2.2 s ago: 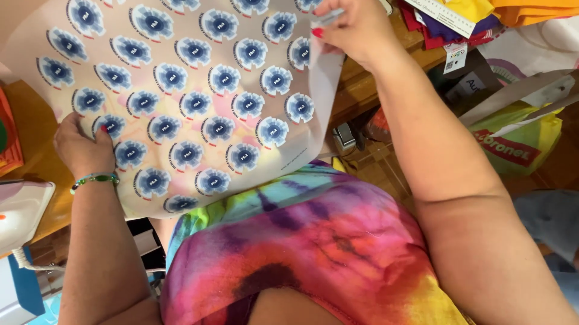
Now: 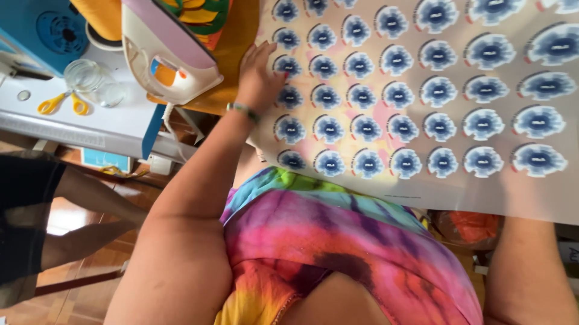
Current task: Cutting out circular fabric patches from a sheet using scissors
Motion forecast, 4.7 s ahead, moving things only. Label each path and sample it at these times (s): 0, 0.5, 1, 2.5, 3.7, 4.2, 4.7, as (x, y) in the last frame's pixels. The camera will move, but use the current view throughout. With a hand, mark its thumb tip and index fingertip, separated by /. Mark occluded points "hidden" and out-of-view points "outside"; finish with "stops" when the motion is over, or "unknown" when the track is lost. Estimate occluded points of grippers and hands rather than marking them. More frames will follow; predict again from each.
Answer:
translucent sheet printed with round blue logos: (407, 81) (405, 80) (403, 79) (399, 90) (400, 99) (388, 107) (363, 128)
left hand: (280, 74)/(274, 46) (263, 178)/(259, 160) (270, 168)/(262, 154) (274, 165)/(273, 168) (251, 149)/(254, 154) (272, 165)/(274, 163) (276, 167)/(283, 173)

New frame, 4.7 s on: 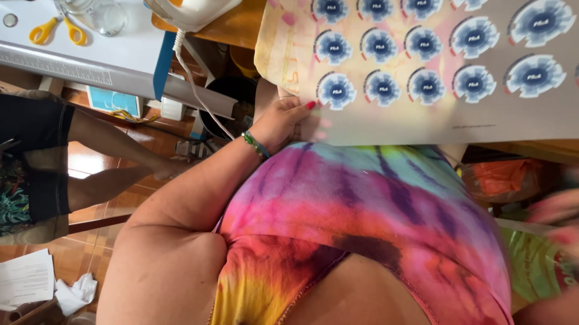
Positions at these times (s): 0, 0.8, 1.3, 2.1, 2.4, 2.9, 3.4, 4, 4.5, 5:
translucent sheet printed with round blue logos: (430, 54) (494, 20) (491, 5) (483, 17) (475, 20) (469, 21) (449, 40) (438, 56) (436, 47) (437, 46)
black-handled scissors: hidden (430, 162) (420, 143) (407, 139) (400, 136) (390, 135) (378, 140) (358, 132) (355, 126) (351, 118)
left hand: (314, 105)/(322, 113) (390, 66)/(416, 60) (394, 57)/(417, 50) (377, 75)/(387, 84) (370, 75)/(384, 88) (361, 77)/(375, 93) (348, 98)/(340, 117) (343, 117)/(332, 128) (342, 115)/(330, 125) (344, 121)/(333, 134)
right hand: (543, 236)/(531, 222) (430, 213)/(422, 172) (414, 180)/(413, 150) (406, 171)/(395, 154) (402, 167)/(391, 154) (395, 166)/(383, 157) (401, 160)/(368, 162) (366, 145)/(352, 155) (360, 145)/(351, 152) (352, 131)/(345, 142)

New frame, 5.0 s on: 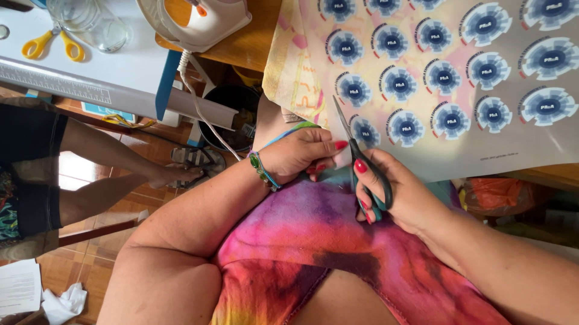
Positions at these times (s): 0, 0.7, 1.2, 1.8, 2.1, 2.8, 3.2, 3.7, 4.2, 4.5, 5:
translucent sheet printed with round blue logos: (443, 77) (446, 75) (444, 70) (448, 67) (440, 63) (436, 55) (436, 51) (437, 54) (433, 55) (430, 50) (428, 47)
black-handled scissors: (354, 145) (347, 130) (342, 120) (343, 121) (341, 113) (340, 103) (340, 98) (340, 101) (334, 92) (330, 87) (324, 74)
narrow translucent strip: (343, 157) (343, 165) (345, 161) (344, 152) (345, 150) (340, 145) (344, 141) (352, 140) (349, 137) (347, 134) (342, 130)
left hand: (345, 147)/(334, 159) (347, 162)/(333, 171) (351, 167)/(341, 181) (325, 91)/(327, 105) (328, 95)/(324, 109) (331, 110)/(327, 120) (333, 117)/(331, 129) (321, 75)/(324, 89) (323, 84)/(326, 98) (322, 85)/(323, 101) (323, 87)/(323, 103)
right hand: (355, 160)/(347, 169) (348, 145)/(345, 155) (335, 133)/(335, 141) (346, 140)/(345, 143) (333, 129)/(332, 134) (339, 119)/(341, 130) (343, 117)/(345, 124) (342, 117)/(340, 123) (331, 107)/(332, 115) (335, 102)/(338, 114) (327, 85)/(330, 98)

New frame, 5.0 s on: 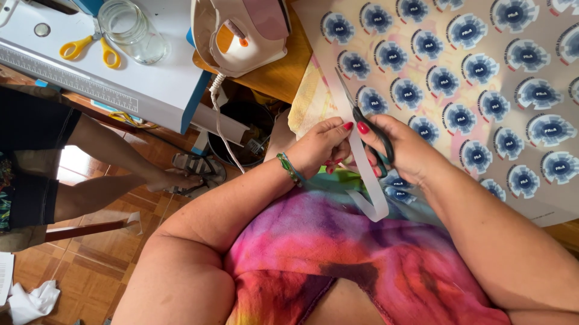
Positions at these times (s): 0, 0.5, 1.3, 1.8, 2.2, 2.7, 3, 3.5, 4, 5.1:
translucent sheet printed with round blue logos: (459, 104) (459, 97) (461, 88) (461, 88) (461, 87) (462, 87) (460, 87) (461, 85) (438, 97) (438, 97)
black-handled scissors: (356, 113) (350, 96) (340, 78) (336, 66) (332, 55) (326, 44) (324, 39) (322, 38) (326, 34) (415, 104)
narrow translucent strip: (365, 167) (361, 162) (352, 146) (348, 140) (346, 139) (345, 140) (345, 142) (343, 145) (345, 152) (367, 128)
left hand: (352, 123)/(349, 138) (353, 124)/(349, 140) (350, 128)/(343, 143) (349, 134)/(342, 148) (349, 138)/(343, 151) (347, 141)/(342, 153) (348, 145)/(341, 157) (344, 147)/(338, 158) (346, 160)/(339, 168) (371, 144)/(380, 111)
right hand: (358, 124)/(357, 135) (352, 107)/(352, 119) (338, 91)/(345, 102) (333, 78)/(341, 88) (327, 66)/(339, 80) (318, 49)/(333, 68) (315, 46)/(330, 64) (315, 47)/(329, 57) (318, 44)/(331, 53) (370, 145)/(391, 112)

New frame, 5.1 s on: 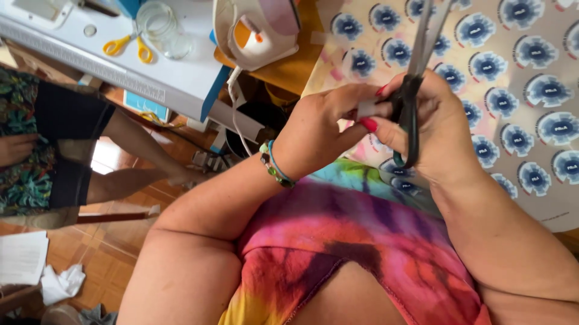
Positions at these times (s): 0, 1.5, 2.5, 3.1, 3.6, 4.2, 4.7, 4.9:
translucent sheet printed with round blue logos: (470, 95) (470, 95) (470, 95) (470, 95) (470, 95) (470, 95) (438, 130) (444, 128)
black-handled scissors: (410, 86) (399, 150) hidden hidden hidden (518, 162) (564, 258) (559, 267)
narrow translucent strip: (365, 109) (319, 167) hidden hidden hidden hidden hidden hidden
left hand: (370, 125)/(377, 93) (339, 144)/(350, 141) (271, 129)/(266, 130) (260, 103)/(263, 110) (267, 116)/(265, 117) (322, 159)/(327, 151) (387, 154)/(376, 160) (404, 139)/(382, 143)
right hand: (368, 125)/(388, 94) (413, 174)/(382, 165) unknown

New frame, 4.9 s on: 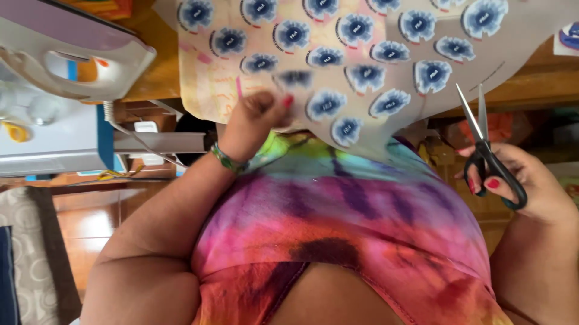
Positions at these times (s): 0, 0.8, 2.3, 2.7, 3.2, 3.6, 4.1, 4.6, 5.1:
translucent sheet printed with round blue logos: (362, 54) (364, 51) (371, 55) (333, 89) (337, 68) (363, 51) (375, 38) (388, 36) (393, 36)
black-handled scissors: (482, 148) (458, 170) hidden (490, 225) (431, 175) (425, 170) (432, 167) (421, 159) (411, 151)
left hand: (287, 99)/(269, 114) (306, 127)/(306, 121) (311, 135)/(323, 142) (341, 161)/(338, 170) (342, 152)/(319, 165) (338, 143)/(356, 125) (332, 140)/(353, 120) (334, 147)/(360, 142) (332, 149)/(358, 137)
right hand: (485, 181)/(463, 151) (465, 205)/(447, 168) unknown

